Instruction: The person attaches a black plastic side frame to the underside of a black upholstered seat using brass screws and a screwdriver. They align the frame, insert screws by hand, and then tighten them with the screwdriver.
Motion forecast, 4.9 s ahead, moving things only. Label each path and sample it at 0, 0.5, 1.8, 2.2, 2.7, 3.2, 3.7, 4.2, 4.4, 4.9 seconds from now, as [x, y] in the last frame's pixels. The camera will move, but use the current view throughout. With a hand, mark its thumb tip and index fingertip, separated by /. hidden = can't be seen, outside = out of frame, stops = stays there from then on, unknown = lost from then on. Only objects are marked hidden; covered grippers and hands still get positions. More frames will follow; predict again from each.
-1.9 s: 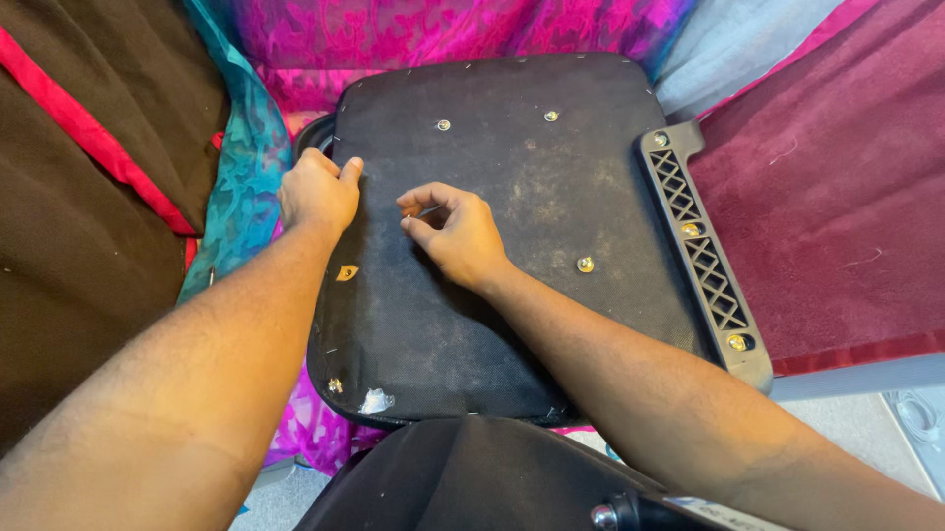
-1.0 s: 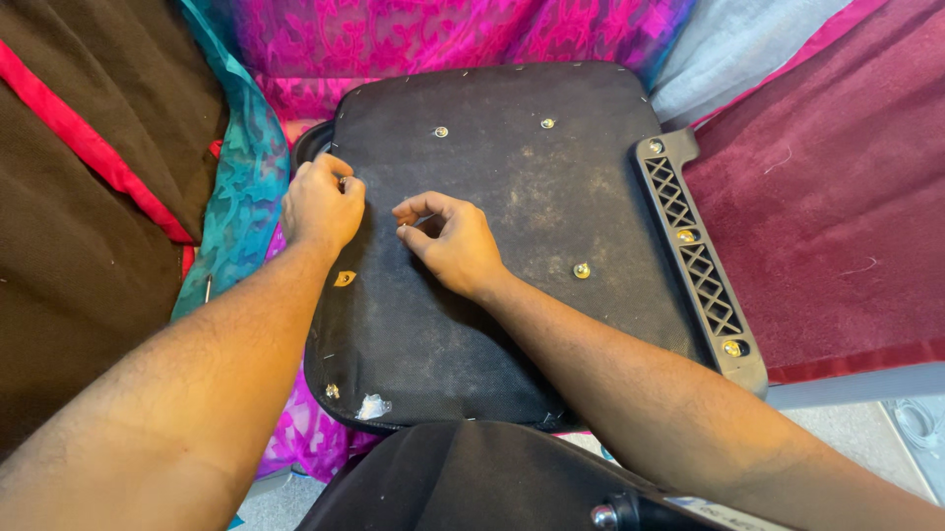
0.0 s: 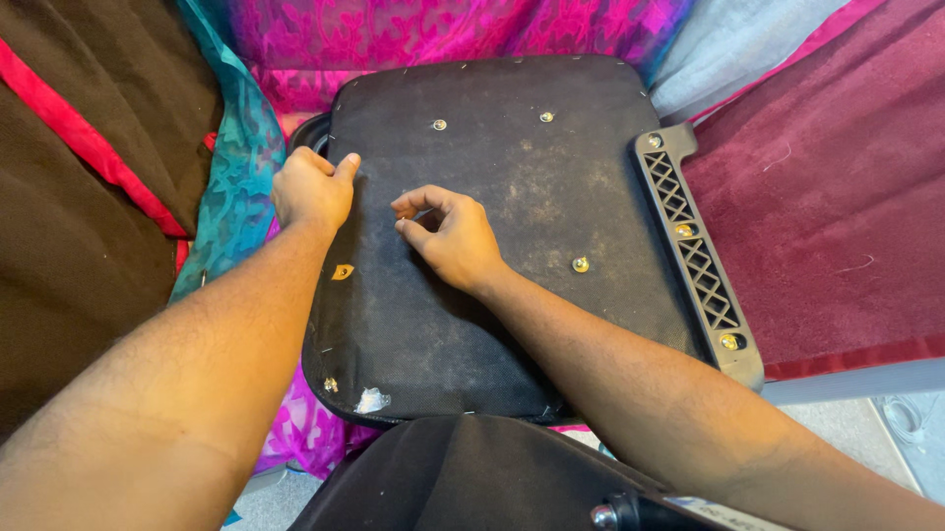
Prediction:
left hand: [352, 162]/[328, 175] [353, 167]/[339, 158] [354, 154]/[326, 165] [349, 163]/[327, 176] [349, 166]/[338, 170] [347, 167]/[348, 161] [355, 169]/[351, 154] [357, 155]/[329, 166] [350, 167]/[349, 159] [359, 163]/[335, 163]

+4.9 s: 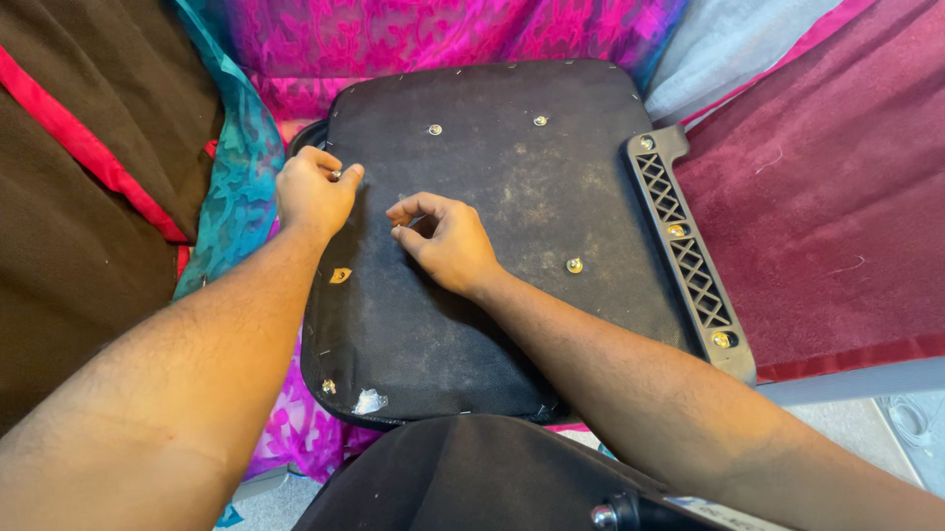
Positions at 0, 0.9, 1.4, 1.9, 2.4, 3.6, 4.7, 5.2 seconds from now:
brass screw: [335, 174] [332, 170] [328, 176] [356, 171] [423, 203] hidden hidden hidden
brass screw: [328, 386] [328, 386] [328, 386] [328, 386] hidden hidden hidden [329, 365]
left hand: [358, 170]/[333, 170] [357, 163]/[323, 173] [350, 172]/[327, 178] [358, 152]/[346, 162] [424, 211]/[413, 214] [350, 367]/[332, 360] [352, 354]/[323, 361] [349, 358]/[327, 354]
right hand: [396, 232]/[392, 218] [397, 230]/[394, 215] [396, 227]/[393, 215] [407, 209]/[403, 193] [423, 198]/[405, 195] [397, 223]/[417, 246] stops

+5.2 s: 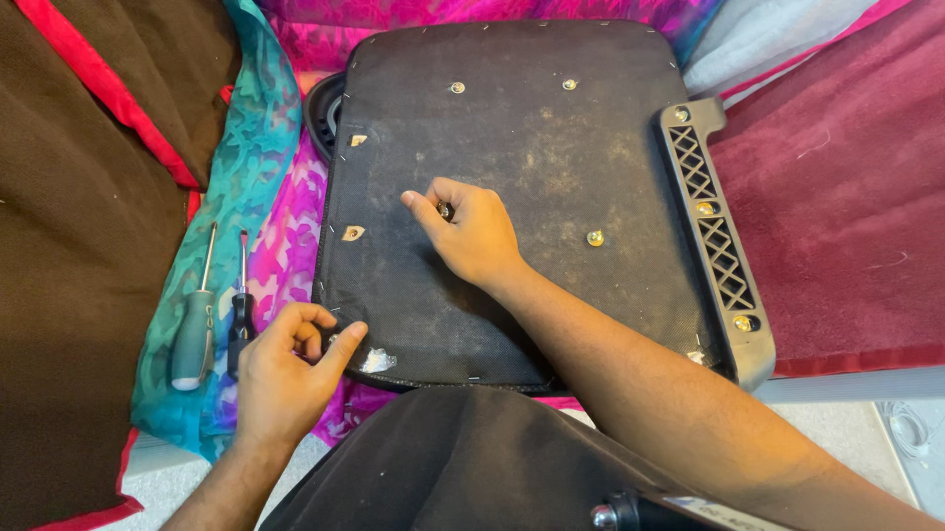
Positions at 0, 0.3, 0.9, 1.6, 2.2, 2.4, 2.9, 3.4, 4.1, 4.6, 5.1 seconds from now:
left hand: [355, 334]/[333, 328] [346, 344]/[333, 334] [352, 337]/[329, 337] [350, 344]/[342, 323] [341, 351]/[342, 333] [351, 340]/[334, 337] [356, 329]/[323, 346] [345, 346]/[334, 335] [343, 351]/[343, 331] [352, 341]/[344, 332] [353, 334]/[329, 337]

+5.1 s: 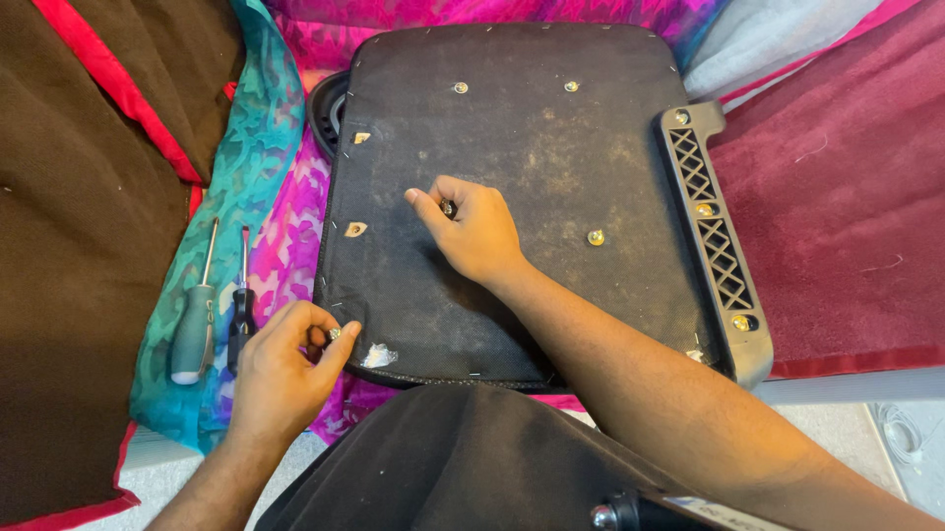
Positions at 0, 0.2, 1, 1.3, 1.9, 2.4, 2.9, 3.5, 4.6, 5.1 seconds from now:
left hand: [354, 329]/[330, 332] [350, 342]/[342, 325] [353, 332]/[327, 332] [337, 345]/[336, 329] [340, 344]/[334, 328] [344, 341]/[333, 328] [345, 338]/[334, 327] [345, 337]/[327, 328] [333, 345]/[334, 321] [343, 336]/[331, 326]

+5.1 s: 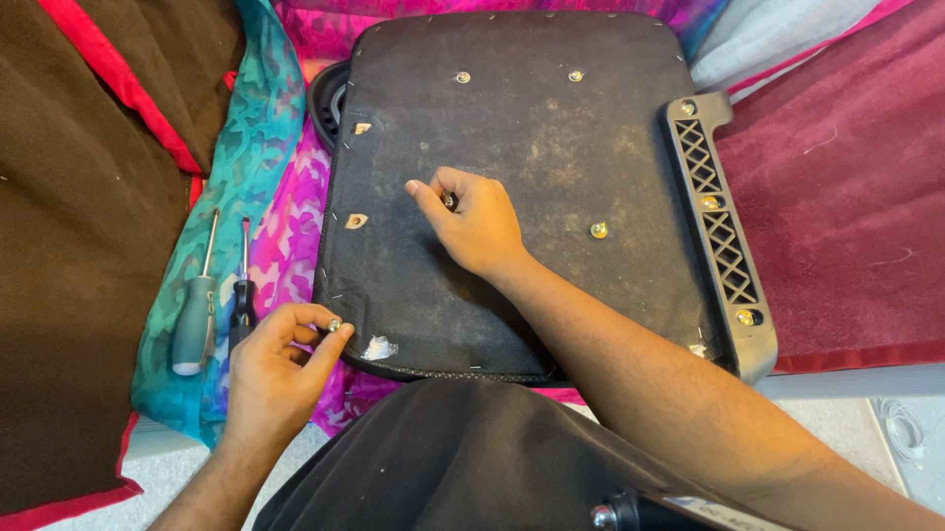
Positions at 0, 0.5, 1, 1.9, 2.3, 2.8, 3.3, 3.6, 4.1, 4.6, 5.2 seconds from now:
black upholstered seat: [524, 186] [524, 186] [524, 186] [524, 186] [522, 195] [522, 190] [508, 197] [472, 204] [463, 191] [441, 183] [442, 183]
black plastic side frame: [325, 103] [325, 103] [325, 103] [325, 103] [325, 103] [325, 103] [325, 103] [325, 103] [325, 103] [319, 106] [268, 160]
brass screw: [335, 324] [328, 315] [373, 251] hidden hidden hidden hidden hidden hidden hidden hidden
handful of screws: [449, 199] [451, 200] [441, 220] [424, 257] [416, 267] [404, 282] hidden hidden hidden hidden hidden
left hand: [348, 333]/[335, 323] [344, 313]/[326, 315] [388, 263]/[381, 251] [342, 255]/[319, 251] [321, 255]/[370, 265] [329, 255]/[357, 250] [338, 264]/[342, 237] [348, 274]/[348, 237] [301, 250]/[334, 233] [431, 283]/[449, 246] [335, 272]/[344, 224]
right hand: [411, 187]/[437, 218] [412, 187]/[437, 216] [412, 174]/[424, 215] [412, 217]/[407, 241] [386, 264]/[372, 277] [342, 312]/[366, 276] [321, 242]/[328, 233] [251, 215]/[269, 196] [271, 211]/[289, 200] [259, 198]/[293, 184] [265, 179]/[292, 172]

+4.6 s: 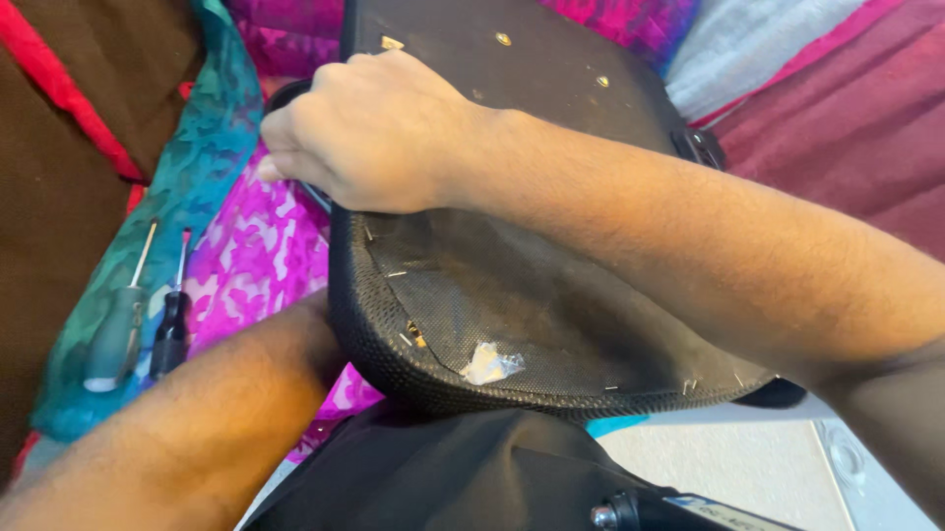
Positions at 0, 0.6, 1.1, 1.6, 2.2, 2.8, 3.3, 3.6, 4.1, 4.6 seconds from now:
black upholstered seat: [543, 170] [538, 170] [537, 172] [537, 177] [553, 186] [565, 182] [573, 190] [573, 190] [594, 217] [577, 221]
black plastic side frame: [286, 97] [214, 157] [184, 154] [188, 129] [273, 227] [283, 222] [273, 205] [275, 188] [343, 180] [368, 162]
left hand: [436, 310]/[461, 265] [314, 294]/[329, 235] [263, 292]/[263, 233] [220, 313]/[242, 276] [292, 427]/[321, 374] [305, 251]/[333, 222] [316, 270]/[332, 231] [317, 270]/[334, 221] [390, 300]/[396, 226] [395, 271]/[341, 186]
right hand: [262, 177]/[309, 164] [274, 151]/[308, 146] [259, 157]/[295, 152] [264, 148]/[309, 137] [283, 144]/[296, 127] [311, 147]/[319, 130] [537, 150]/[510, 169] [738, 406]/[685, 493] [642, 371]/[592, 419] [617, 362]/[594, 412]

